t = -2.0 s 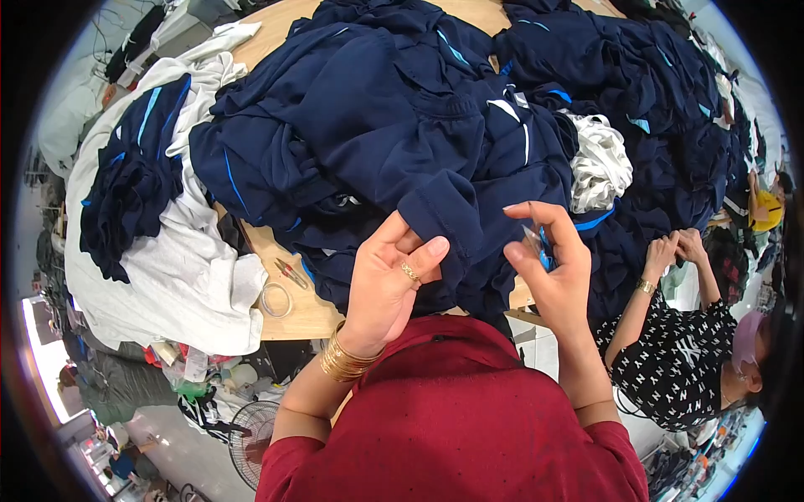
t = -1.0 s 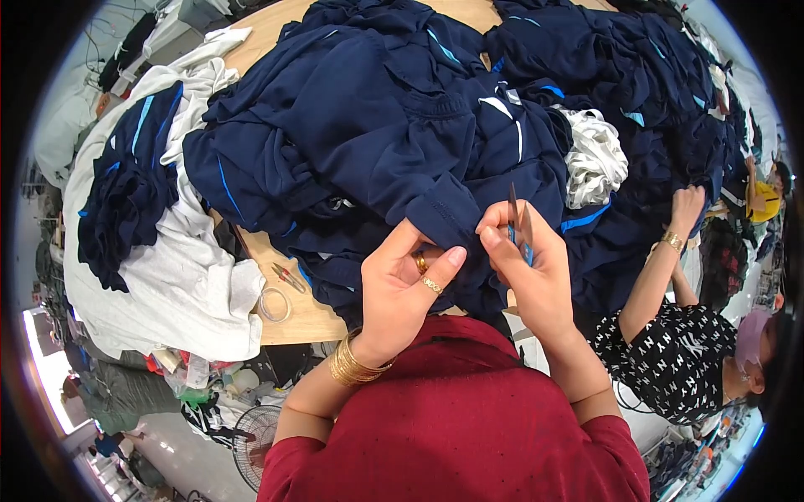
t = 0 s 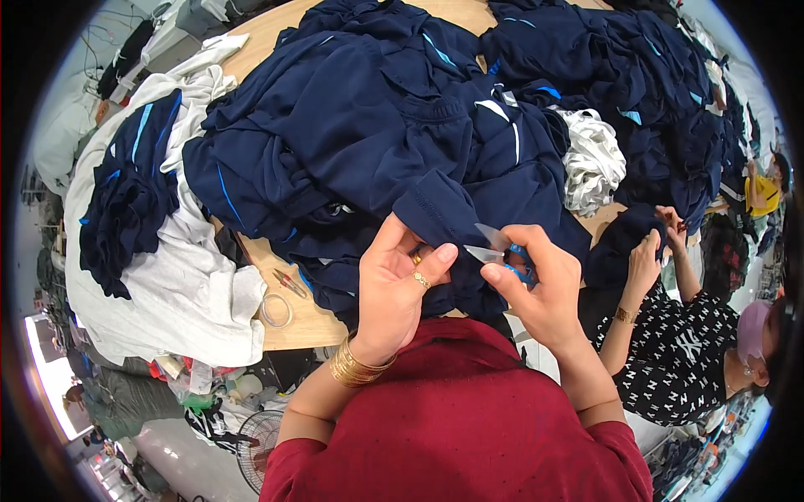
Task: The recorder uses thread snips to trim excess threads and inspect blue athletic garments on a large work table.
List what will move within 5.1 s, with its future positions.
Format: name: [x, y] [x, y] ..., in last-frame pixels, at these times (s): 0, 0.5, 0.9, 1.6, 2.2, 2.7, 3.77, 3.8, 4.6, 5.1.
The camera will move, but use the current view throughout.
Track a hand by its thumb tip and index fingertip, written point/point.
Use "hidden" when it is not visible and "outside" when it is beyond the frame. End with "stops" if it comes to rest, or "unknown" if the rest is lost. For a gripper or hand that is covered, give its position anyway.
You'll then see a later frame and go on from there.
blue-handled thread snips: [501, 254] [493, 256] [492, 255] [495, 251] [492, 247] [491, 246] [552, 234] [546, 243] [533, 258] [551, 240]
left hand: [453, 247]/[437, 200] [452, 247]/[437, 203] [450, 241]/[435, 200] [442, 237]/[433, 202] [450, 234]/[438, 201] [448, 234]/[436, 201] [442, 236]/[435, 198] [443, 236]/[435, 197] [450, 252]/[427, 186] [440, 249]/[415, 183]
right hand: [483, 269]/[503, 242] [476, 266]/[496, 247] [477, 262]/[494, 248] [480, 258]/[498, 246] [475, 259]/[497, 236] [475, 255]/[496, 236] [506, 221]/[515, 196] [491, 236]/[502, 200] [488, 248]/[495, 232] [519, 222]/[520, 217]

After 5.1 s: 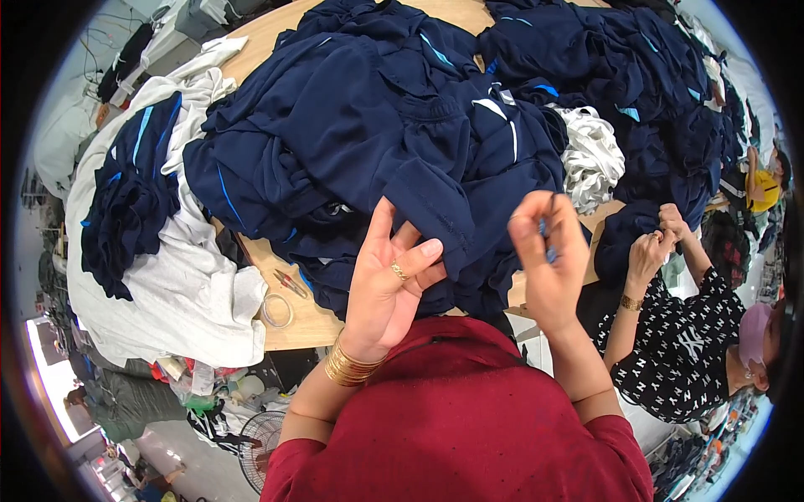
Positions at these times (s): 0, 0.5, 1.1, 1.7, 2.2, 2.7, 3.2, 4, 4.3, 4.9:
blue-handled thread snips: [548, 235] [525, 230] [502, 244] [501, 245] [535, 253] [529, 238] [504, 248] [522, 212] [467, 198] [486, 163]
navy athletic garment with white stripes: [387, 144] [384, 145] [384, 146] [384, 146] [385, 146] [386, 145] [386, 144] [384, 144] [377, 146] [361, 157]
left hand: [436, 245]/[412, 181] [434, 247]/[402, 179] [441, 251]/[404, 183] [440, 250]/[406, 185] [448, 255]/[418, 189] [445, 249]/[413, 186] [439, 242]/[412, 186] [430, 243]/[408, 187] [403, 227]/[382, 171] [397, 257]/[398, 238]
right hand: [515, 217]/[516, 212] [483, 232]/[493, 215] [490, 256]/[507, 225] [488, 256]/[505, 225] [485, 253]/[490, 227] [490, 251]/[500, 238] [481, 263]/[505, 237] [506, 226]/[508, 207] [430, 220]/[429, 224] [444, 175]/[443, 186]

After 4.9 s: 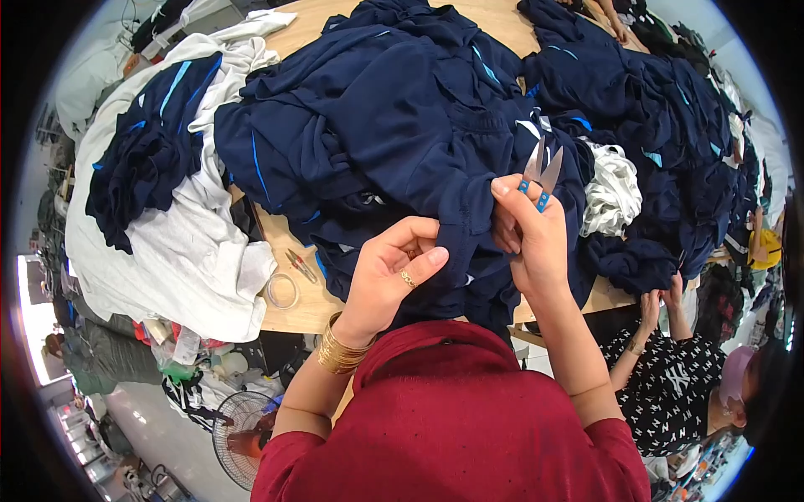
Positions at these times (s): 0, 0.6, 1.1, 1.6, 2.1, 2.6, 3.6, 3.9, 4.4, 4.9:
blue-handled thread snips: [539, 181] [533, 198] [539, 248] [521, 204] [653, 176] [578, 181] [629, 176] [503, 234] [577, 220] [450, 249]
navy athletic garment with white stripes: [425, 151] [426, 148] [430, 148] [435, 154] [466, 174] [462, 175] [466, 183] [446, 184] [450, 191] [431, 170]
left hand: [442, 253]/[444, 235] [449, 241]/[460, 217] [463, 255]/[475, 233] [460, 221]/[464, 208] [427, 279]/[423, 272] [472, 283]/[473, 260] [450, 265]/[447, 270] [474, 249]/[476, 243] [407, 307]/[401, 295] [430, 328]/[408, 320]
right hand: [499, 184]/[496, 194] [485, 209]/[487, 203] [494, 230]/[495, 217] [476, 219]/[482, 206] [633, 163]/[630, 167] [541, 199]/[542, 197] [607, 171]/[603, 175] [477, 259]/[477, 238] [543, 231]/[533, 232] [430, 265]/[430, 269]

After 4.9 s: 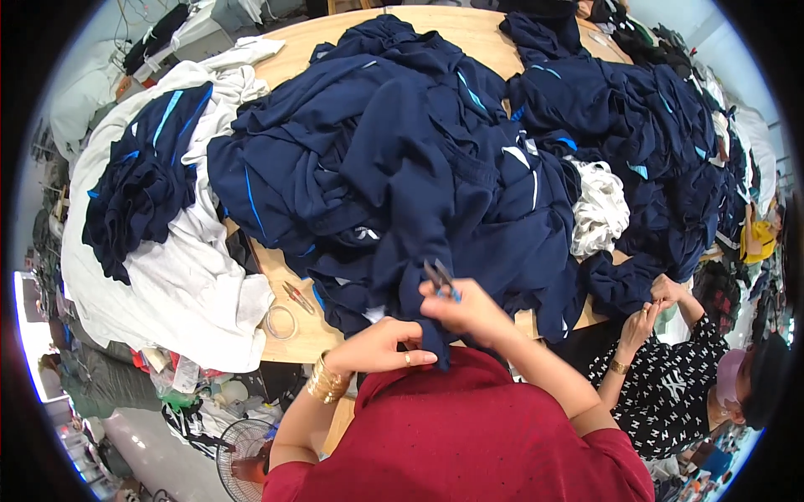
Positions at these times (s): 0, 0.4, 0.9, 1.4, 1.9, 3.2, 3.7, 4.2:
blue-handled thread snips: [442, 284] [667, 301] outside [553, 212] [517, 234] [444, 180] [524, 206] [530, 225]
navy athletic garment with white stripes: [421, 207] [497, 211] [468, 137] [413, 199] [412, 194] [392, 191] [433, 206] [414, 224]
left hand: [427, 359]/[406, 353] [361, 178]/[368, 146] [275, 142]/[295, 141] [354, 234]/[351, 236] [372, 199]/[372, 201] [273, 256]/[283, 237] [301, 263]/[307, 222] [323, 281]/[320, 233]
right hand: [424, 300]/[424, 303] [621, 303]/[630, 284] outside [532, 214]/[526, 214] [492, 239]/[485, 236] [427, 186]/[428, 184] [501, 207]/[495, 209] [504, 234]/[493, 224]

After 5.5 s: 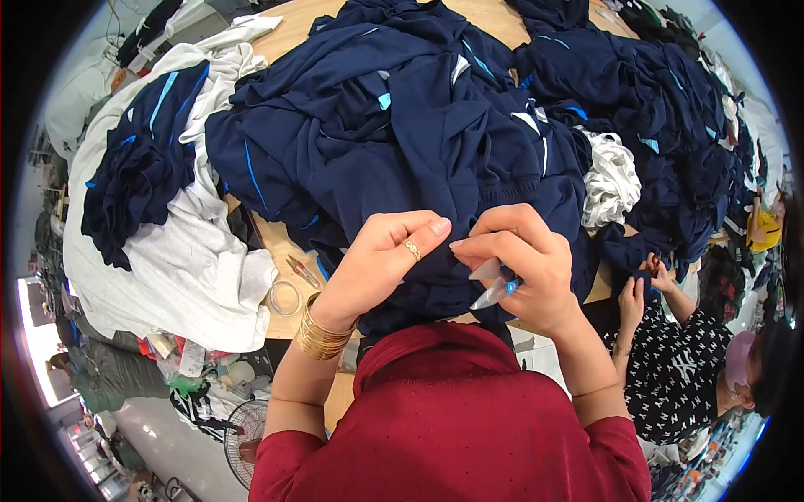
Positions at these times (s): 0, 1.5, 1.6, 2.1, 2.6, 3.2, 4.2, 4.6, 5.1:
blue-handled thread snips: [499, 284] [527, 204] [527, 208] [519, 291] [540, 262] [548, 256] [543, 264] [530, 250] [509, 251]
left hand: [442, 222]/[434, 251] [446, 250]/[448, 255] [446, 241]/[443, 253] [456, 231]/[457, 245] [455, 234]/[456, 242] [459, 234]/[460, 241] [460, 234]/[460, 240] [461, 231]/[464, 241] [463, 232]/[467, 240]
right hand: [469, 259]/[467, 246] [483, 218]/[481, 213] [490, 212]/[492, 200] [484, 244]/[491, 233] [494, 246]/[503, 235] [499, 251]/[511, 238] [495, 253]/[510, 236] [494, 271]/[515, 233] [487, 263]/[515, 240]

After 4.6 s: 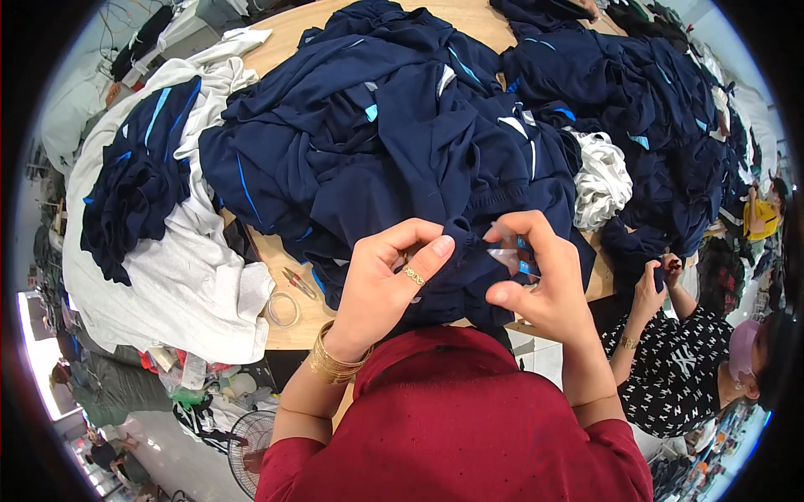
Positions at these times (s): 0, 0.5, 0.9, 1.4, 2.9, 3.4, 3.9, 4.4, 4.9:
blue-handled thread snips: [515, 256] [495, 258] [504, 247] [526, 246] [436, 238] [457, 205] [488, 250] [453, 256] [454, 254]
navy athletic garment with white stripes: [411, 203] [413, 204] [413, 203] [413, 204] [368, 205] [382, 206] [387, 215] stops
left hand: [446, 241]/[450, 250] [447, 242]/[453, 249] [446, 243]/[450, 248] [444, 247]/[449, 249] [310, 209]/[333, 188] [363, 241]/[378, 221] [399, 253]/[402, 236] [407, 255]/[406, 237] [409, 253]/[410, 237]
right hand: [480, 279]/[500, 240] [474, 270]/[500, 247] [486, 253]/[505, 240] [483, 252]/[481, 206] [402, 255]/[403, 206] [422, 225]/[433, 221] [462, 247]/[457, 221] [440, 269]/[457, 249] [438, 268]/[457, 249]

